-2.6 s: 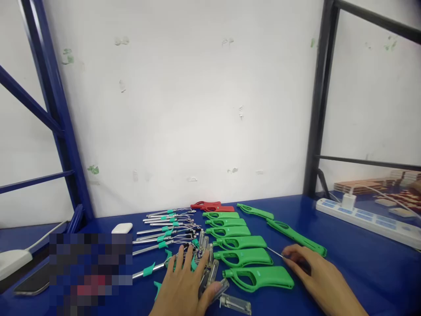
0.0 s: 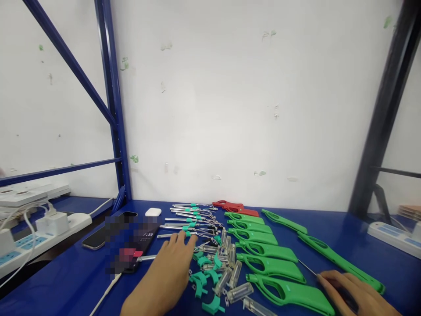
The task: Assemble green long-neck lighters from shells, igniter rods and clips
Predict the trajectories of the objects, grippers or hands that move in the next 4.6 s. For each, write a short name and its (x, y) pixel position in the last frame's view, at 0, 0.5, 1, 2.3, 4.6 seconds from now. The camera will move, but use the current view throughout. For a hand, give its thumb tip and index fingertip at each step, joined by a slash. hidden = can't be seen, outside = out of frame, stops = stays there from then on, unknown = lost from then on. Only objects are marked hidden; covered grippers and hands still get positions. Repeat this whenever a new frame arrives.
metal igniter rod with teal collar: (150, 258) (176, 256) (174, 252) (214, 240) (213, 245)
green lighter shell half, hollow tray: (291, 298) (291, 298) (291, 298) (291, 298) outside
green lighter shell half, cover: (291, 291) (291, 291) (291, 291) (290, 291) outside
left hand: (179, 262)/(197, 240) (157, 259)/(177, 258) (158, 266)/(173, 257) (211, 246)/(223, 235) (219, 247)/(218, 249)

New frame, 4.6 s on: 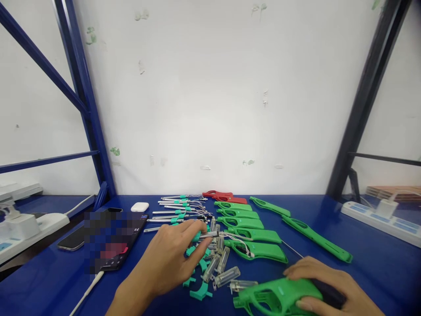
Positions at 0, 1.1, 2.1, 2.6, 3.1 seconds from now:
metal igniter rod with teal collar: (199, 236) (200, 233) (198, 222) (186, 223) (187, 225)
green lighter shell half, cover: (282, 292) (309, 253) stops
left hand: (206, 237)/(205, 240) (206, 234)/(205, 237) (193, 218)/(202, 217) (196, 216)/(198, 208) (197, 216)/(199, 211)
right hand: (296, 290)/(290, 277) (320, 253)/(321, 255) (328, 256)/(328, 257) stops

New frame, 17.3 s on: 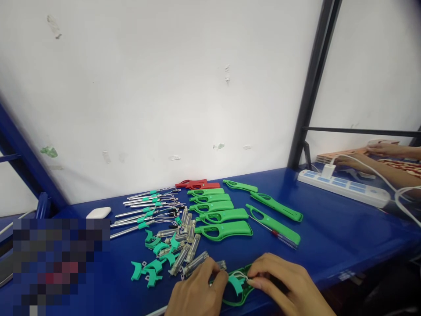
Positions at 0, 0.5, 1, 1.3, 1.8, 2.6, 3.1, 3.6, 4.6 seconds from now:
right hand: (247, 277)/(250, 285) (246, 279)/(249, 287) (246, 279)/(250, 284) (247, 277)/(250, 288) (246, 279)/(254, 295) (247, 275)/(253, 291) (246, 277)/(250, 292) (247, 274)/(251, 291) (248, 273)/(255, 292)

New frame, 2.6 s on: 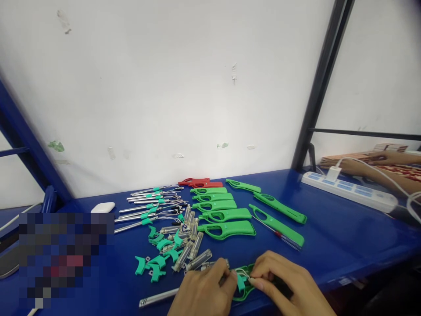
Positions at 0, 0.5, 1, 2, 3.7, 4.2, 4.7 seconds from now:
metal igniter rod with teal collar: (184, 291) (185, 291) (185, 290) (185, 289) (186, 289) (193, 287) (193, 287)
left hand: (226, 277)/(234, 281) (227, 279)/(236, 279) (228, 282)/(236, 277) (226, 275)/(235, 276) (228, 284)/(239, 273) (175, 271)/(207, 259) (152, 259)/(175, 243)
right hand: (251, 274)/(257, 291) (250, 277)/(254, 292) (251, 274)/(255, 291) (252, 272)/(259, 292) (258, 273)/(251, 284) (290, 233)/(286, 231) (296, 230)/(292, 224)

